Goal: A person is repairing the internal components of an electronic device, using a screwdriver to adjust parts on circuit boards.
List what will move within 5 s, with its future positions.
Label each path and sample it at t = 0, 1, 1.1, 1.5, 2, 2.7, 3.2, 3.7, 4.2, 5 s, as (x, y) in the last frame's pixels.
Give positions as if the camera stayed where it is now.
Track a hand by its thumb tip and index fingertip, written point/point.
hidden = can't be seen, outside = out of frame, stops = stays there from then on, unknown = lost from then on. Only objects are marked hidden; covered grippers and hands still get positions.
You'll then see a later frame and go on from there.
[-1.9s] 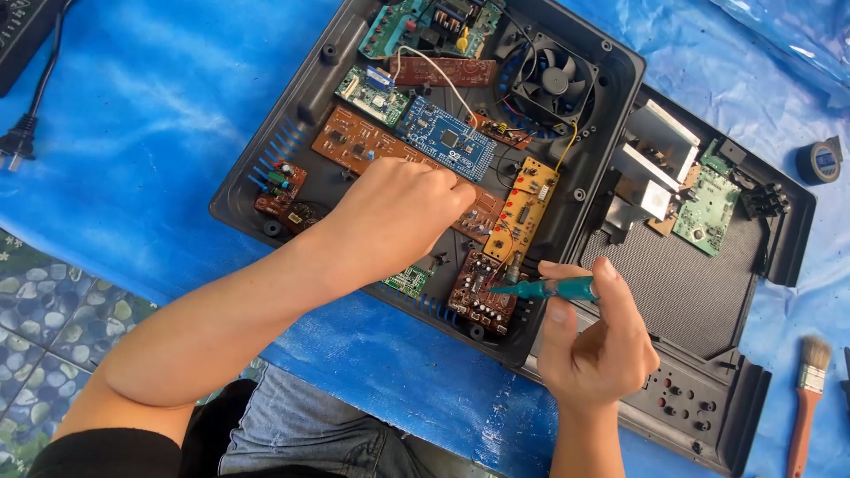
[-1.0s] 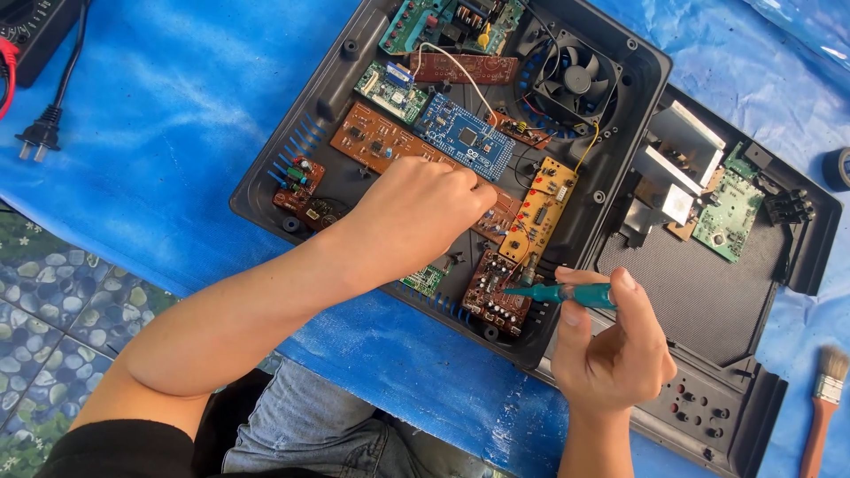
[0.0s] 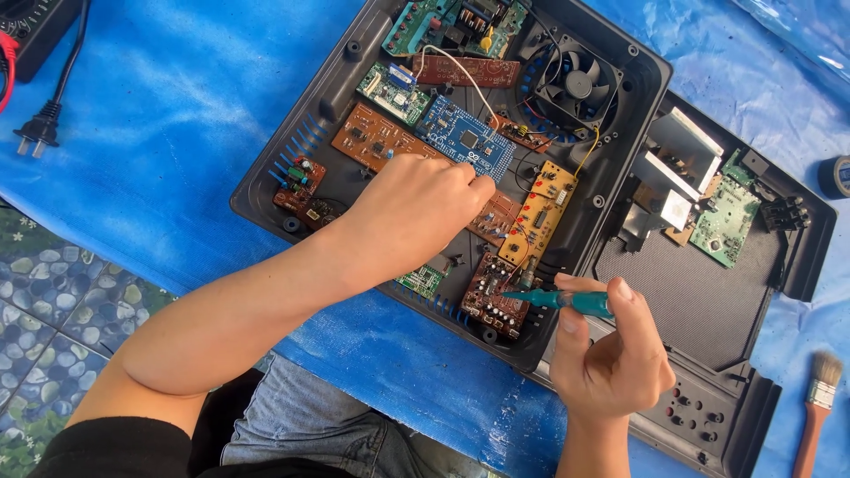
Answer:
left hand: (447, 201)/(467, 198) (446, 188)/(459, 189) (443, 185)/(455, 189) (436, 187)/(455, 188) (434, 186)/(467, 174) unknown

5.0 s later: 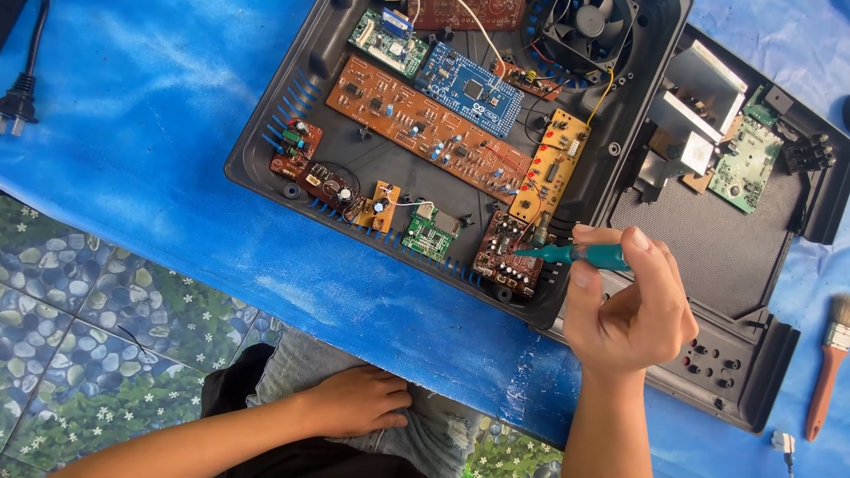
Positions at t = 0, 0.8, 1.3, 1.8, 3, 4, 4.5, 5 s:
teal tester screwdriver: (578, 254) (582, 260) (581, 263) (581, 269) (593, 262) (601, 264) (547, 269) (523, 271)
left hand: (406, 424)/(405, 406) (411, 418)/(417, 398) (406, 431)/(427, 398) (505, 123)/(509, 99) (465, 192)/(443, 186) (461, 194)/(436, 192) (440, 206)/(439, 201) (435, 226)/(441, 211)
right hand: (587, 265)/(625, 239) (591, 267)/(628, 243) (586, 272)/(630, 249) (589, 283)/(634, 249) (581, 273)/(611, 251) (589, 271)/(635, 256) (545, 283)/(574, 265) (519, 288)/(549, 262)

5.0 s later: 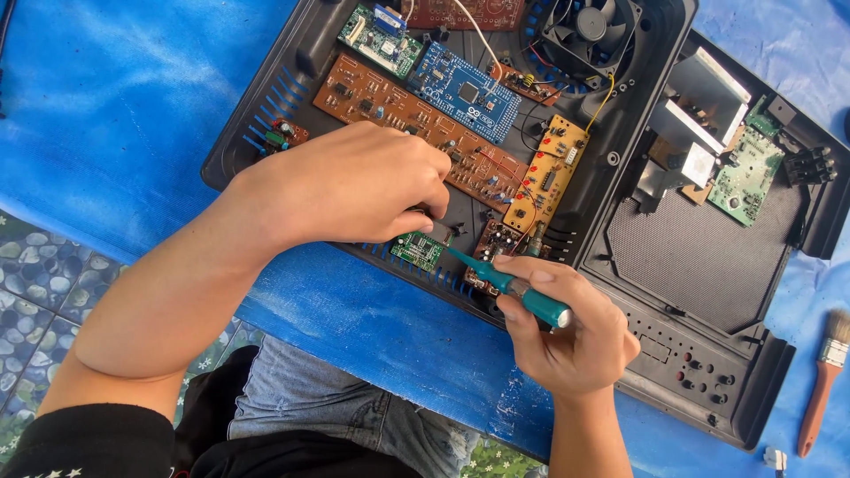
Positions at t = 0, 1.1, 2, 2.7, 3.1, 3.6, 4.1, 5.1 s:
teal tester screwdriver: (510, 285) (504, 285) (493, 291) stops
right hand: (506, 303)/(538, 276) (492, 308)/(531, 283) (479, 308)/(510, 275) (467, 318)/(526, 294) (478, 304)/(512, 283) (479, 311)/(507, 289) stops

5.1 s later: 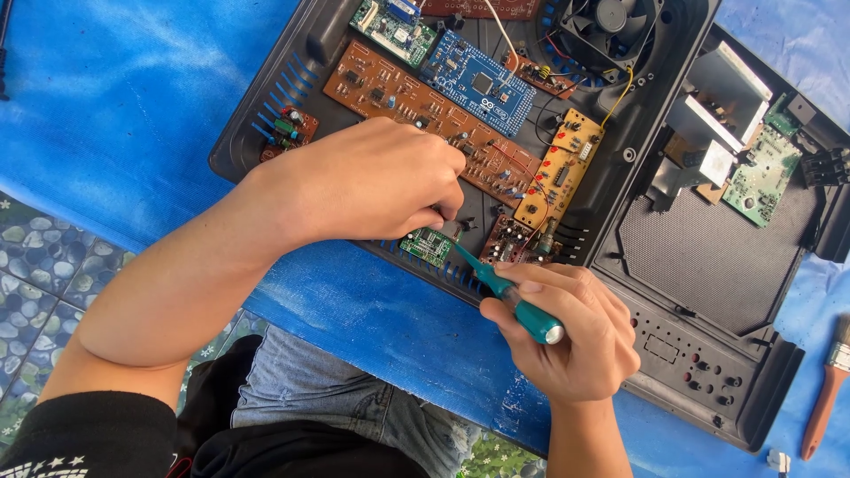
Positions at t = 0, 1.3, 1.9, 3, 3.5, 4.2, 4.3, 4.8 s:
teal tester screwdriver: (507, 291) (513, 282) (501, 294) (504, 286) (506, 286) (525, 292) stops
right hand: (486, 309)/(525, 290) (499, 295)/(537, 272) (479, 305)/(519, 294) (478, 302)/(524, 296) (491, 299)/(526, 300) (513, 298)/(546, 305) (507, 302)/(543, 308) (499, 308)/(546, 307)

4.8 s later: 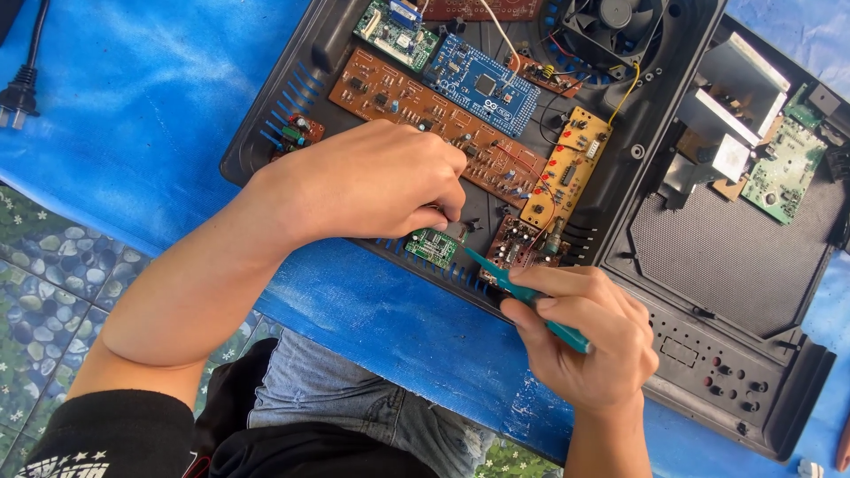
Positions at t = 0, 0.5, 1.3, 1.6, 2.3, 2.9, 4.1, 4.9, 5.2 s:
teal tester screwdriver: (527, 296) (522, 296) (531, 287) (528, 293) (537, 281) (536, 287) (535, 283) (532, 276) (518, 276)
right hand: (503, 307)/(550, 306) (497, 306)/(546, 307) (508, 307)/(550, 283) (531, 309)/(553, 287) (529, 299)/(553, 280) (524, 306)/(560, 280) (557, 302)/(554, 282) (569, 296)/(550, 280) (522, 298)/(529, 265)

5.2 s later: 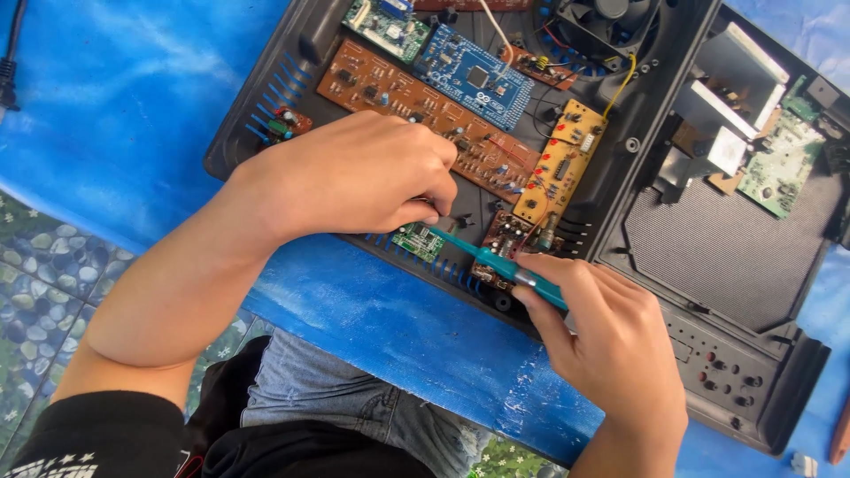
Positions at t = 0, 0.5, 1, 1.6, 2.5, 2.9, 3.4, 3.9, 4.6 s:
teal tester screwdriver: (513, 272) (528, 276) (539, 280) (549, 285) (550, 279) (548, 279) (548, 278) (540, 279) (526, 273)
left hand: (426, 221)/(435, 210) (414, 215)/(425, 204) (416, 215)/(421, 206) (417, 213)/(424, 194) (425, 219)/(428, 213) stops
right hand: (516, 294)/(524, 261) (550, 286)/(548, 276) (574, 291)/(561, 285) (583, 294)/(568, 288) (583, 291)/(570, 282) (578, 290)/(565, 281) (580, 291)/(567, 285) (572, 290)/(558, 283) (548, 286)/(544, 278)

